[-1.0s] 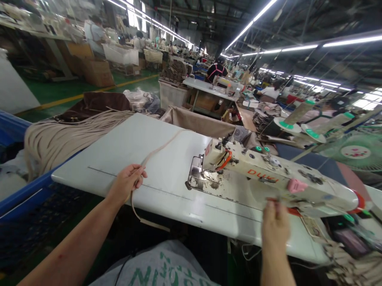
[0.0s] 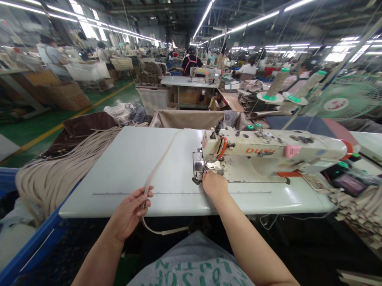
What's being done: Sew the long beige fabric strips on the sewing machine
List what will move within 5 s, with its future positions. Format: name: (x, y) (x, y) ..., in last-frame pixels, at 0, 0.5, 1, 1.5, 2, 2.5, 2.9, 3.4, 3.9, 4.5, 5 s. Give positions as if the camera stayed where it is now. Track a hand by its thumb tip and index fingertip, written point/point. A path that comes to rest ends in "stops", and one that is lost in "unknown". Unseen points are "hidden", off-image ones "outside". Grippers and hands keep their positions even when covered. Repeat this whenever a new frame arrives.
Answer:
long beige fabric strip: (147, 186) (156, 189) (167, 194) (169, 194) (160, 194) (168, 198) (169, 198) (174, 196) (173, 198) (175, 197) (175, 190)
pink thread snips: (205, 169) (196, 193) (182, 200) (176, 198) (179, 198) (178, 199) (178, 201) (183, 200) (185, 197) (184, 196) (261, 168)
left hand: (149, 195)/(150, 188) (158, 199)/(159, 192) (171, 201)/(172, 195) (174, 204)/(175, 200) (161, 202)/(164, 199) (169, 205)/(172, 210) (170, 205)/(172, 213) (175, 208)/(180, 210) (174, 204)/(179, 206) (177, 203)/(181, 207) (178, 196)/(178, 197)
right hand: (206, 174)/(209, 176) (200, 190)/(200, 197) (182, 205)/(184, 206) (178, 201)/(180, 203) (179, 202)/(180, 201) (178, 203)/(180, 205) (178, 204)/(179, 208) (176, 204)/(176, 202) (180, 199)/(182, 204) (186, 197)/(186, 204) (259, 171)/(256, 169)

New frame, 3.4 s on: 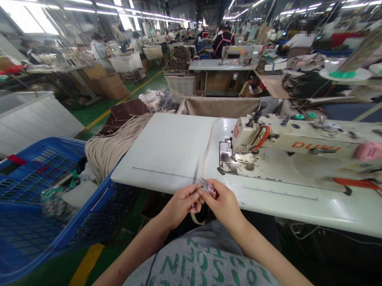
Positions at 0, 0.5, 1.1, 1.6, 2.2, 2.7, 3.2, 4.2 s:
long beige fabric strip: (201, 181) (199, 183) (202, 183) (201, 177) (230, 172) (235, 168) stops
pink thread snips: (208, 188) (211, 185) (209, 184) (312, 169) (316, 163) stops
left hand: (202, 193)/(206, 195) (201, 189)/(205, 192) (205, 188)/(207, 193) (205, 183)/(204, 184) (235, 176)/(235, 179) (210, 174)/(209, 161) (222, 174)/(218, 157) (230, 169)/(232, 159)
right hand: (202, 189)/(202, 188) (207, 186)/(208, 191) (212, 185)/(211, 192) (309, 172)/(304, 169) (233, 204)/(225, 192) (237, 186)/(232, 175) (236, 181)/(232, 171) (233, 179)/(233, 169)

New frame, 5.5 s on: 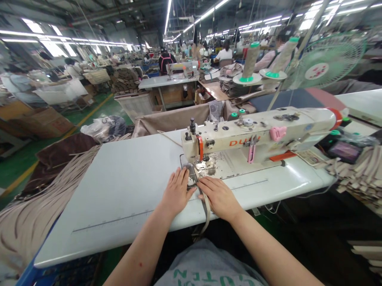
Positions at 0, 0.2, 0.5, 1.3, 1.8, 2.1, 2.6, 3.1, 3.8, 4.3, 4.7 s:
long beige fabric strip: (198, 180) (199, 180) (198, 179) (202, 189) stops
left hand: (194, 187)/(189, 171) (194, 187)/(189, 171) (193, 185)/(192, 173) (199, 187)/(200, 184) (199, 184)/(200, 180) (198, 182)/(200, 177) (199, 185)/(200, 183) stops
right hand: (198, 196)/(196, 184) (199, 195)/(196, 184) (198, 197)/(196, 184) (213, 228)/(212, 244) (212, 233)/(213, 252) (213, 234)/(215, 255) (211, 238)/(214, 246) (208, 213)/(205, 212) (213, 226)/(214, 247) (214, 231)/(215, 252) (213, 236)/(215, 252)

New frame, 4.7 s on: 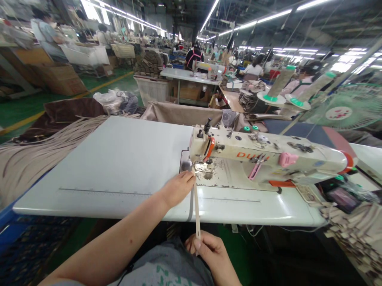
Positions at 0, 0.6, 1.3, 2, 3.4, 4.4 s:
right hand: (194, 238)/(192, 253) (195, 213)/(193, 208) (198, 221)/(193, 232) (197, 222)/(192, 236) (196, 211)/(198, 200) (196, 201)/(196, 187)

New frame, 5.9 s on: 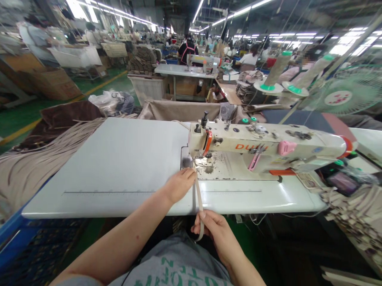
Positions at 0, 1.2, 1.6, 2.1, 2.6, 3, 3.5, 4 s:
right hand: (201, 209)/(197, 223) (198, 224)/(194, 228) (200, 223)/(196, 235) (200, 225)/(197, 240) (200, 224)/(196, 240) (199, 231)/(199, 242) (201, 222)/(197, 228) (203, 222)/(198, 235)

